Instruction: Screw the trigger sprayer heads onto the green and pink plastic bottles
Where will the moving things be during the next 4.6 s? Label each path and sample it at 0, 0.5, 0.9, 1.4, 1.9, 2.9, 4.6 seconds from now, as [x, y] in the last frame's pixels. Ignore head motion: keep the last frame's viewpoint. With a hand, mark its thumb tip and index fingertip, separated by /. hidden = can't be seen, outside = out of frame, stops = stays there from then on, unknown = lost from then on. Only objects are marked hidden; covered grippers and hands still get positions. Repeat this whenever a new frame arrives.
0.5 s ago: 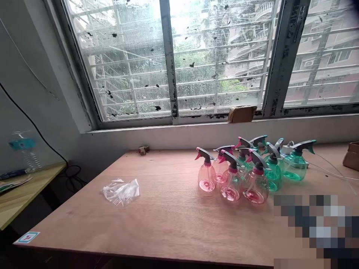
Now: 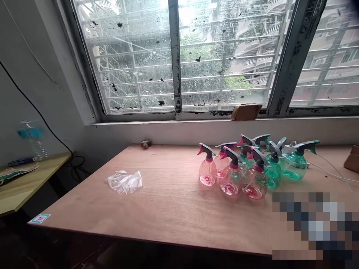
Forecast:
pink plastic bottle: [208, 173] [208, 173] [210, 178] [211, 223] [208, 222] [200, 222] [172, 167]
pink and grey sprayer head: [206, 150] [206, 150] [207, 155] [249, 203] [240, 203] [249, 221] [252, 227]

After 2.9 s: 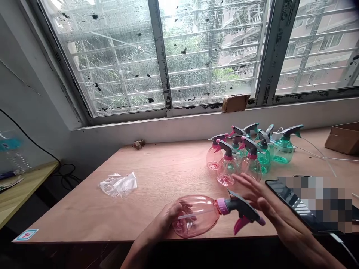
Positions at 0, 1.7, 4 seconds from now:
pink plastic bottle: [195, 216] [165, 165] [165, 156]
pink and grey sprayer head: [241, 208] [244, 216] [244, 216]
pink plastic bottle: [227, 171] [223, 175] [184, 233]
pink and grey sprayer head: [225, 148] [226, 149] [222, 190]
left hand: [183, 204]/[196, 208] [171, 175]/[158, 163] [187, 255]/[194, 193]
right hand: [256, 205]/[238, 181] [224, 154]/[226, 150] unknown

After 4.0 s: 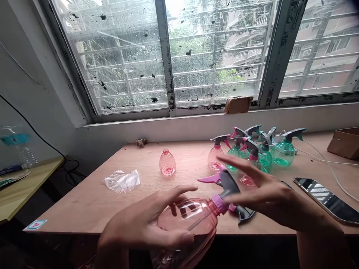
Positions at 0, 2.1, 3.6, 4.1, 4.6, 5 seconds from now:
pink plastic bottle: [188, 224] hidden [168, 169] stops
pink and grey sprayer head: [223, 187] [231, 209] [219, 218] stops
pink plastic bottle: [248, 175] [248, 175] [216, 204] [190, 211] [190, 234] [188, 213]
pink and grey sprayer head: [251, 149] [251, 149] [238, 176] [232, 194] [230, 205] [220, 195]

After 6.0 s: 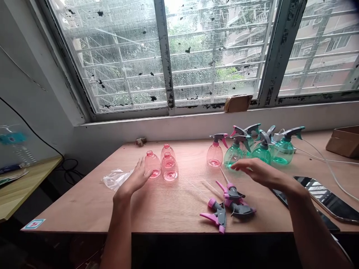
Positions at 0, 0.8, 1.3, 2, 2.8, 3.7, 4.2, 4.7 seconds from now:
green plastic bottle: [233, 157] [239, 164] [197, 172] [193, 193] [177, 237] [174, 196] [152, 177] [154, 170]
green and grey sprayer head: [241, 140] [249, 128] [239, 150] [233, 178] [220, 183] [222, 181] [218, 181] [215, 181]
left hand: [156, 168]/[148, 156] [188, 205]/[190, 168] [203, 193]/[191, 160] [195, 220]/[196, 174] outside/[190, 214] [174, 220]/[179, 176] [157, 183]/[155, 162] [160, 168]/[146, 152]
right hand: [239, 167]/[231, 168] [256, 146]/[257, 138] [246, 168]/[249, 166] [234, 177]/[230, 185] [239, 178]/[229, 164] [219, 191]/[210, 186] [217, 189]/[212, 177] [212, 137]/[217, 138]

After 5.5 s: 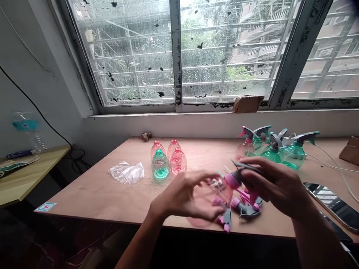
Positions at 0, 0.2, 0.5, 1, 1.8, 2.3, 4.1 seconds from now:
pink plastic bottle: [209, 202] [202, 212] [202, 196] [160, 203] [146, 159] [150, 158] [150, 158]
pink and grey sprayer head: [241, 176] [243, 179] [236, 171] [231, 181] [227, 191] stops
green plastic bottle: [271, 155] [271, 155] [271, 155] [271, 155] [271, 155] [273, 160] [183, 234]
green and grey sprayer head: [275, 140] [275, 140] [275, 140] [275, 140] [275, 140] [275, 141] [280, 218]
left hand: [222, 213]/[223, 179] [215, 231]/[221, 187] [218, 218]/[218, 178] [168, 198]/[177, 177] [149, 157]/[141, 149] [142, 148]/[127, 138] unknown
right hand: [241, 177]/[237, 171] [267, 169]/[260, 150] [248, 174]/[237, 181] unknown

